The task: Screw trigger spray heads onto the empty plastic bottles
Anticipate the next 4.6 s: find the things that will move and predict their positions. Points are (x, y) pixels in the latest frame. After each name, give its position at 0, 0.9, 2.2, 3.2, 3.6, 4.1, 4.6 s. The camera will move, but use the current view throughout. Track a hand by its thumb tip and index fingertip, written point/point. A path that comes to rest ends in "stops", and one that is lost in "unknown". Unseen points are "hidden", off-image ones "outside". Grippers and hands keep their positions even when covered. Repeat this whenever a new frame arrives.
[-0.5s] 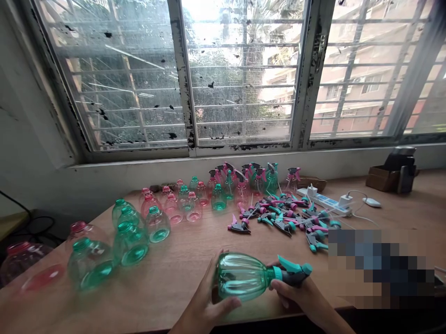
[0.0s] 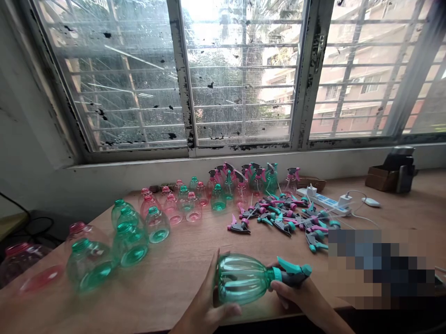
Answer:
left hand: (241, 310)/(220, 248) (236, 306)/(224, 251) (238, 300)/(222, 248) (239, 306)/(222, 248) (239, 302)/(221, 247) stops
right hand: (271, 281)/(268, 274) (274, 278)/(269, 269) (271, 278)/(267, 266) (270, 280)/(267, 268) (272, 278)/(268, 269) (276, 272)/(275, 268) (276, 273)/(275, 268)

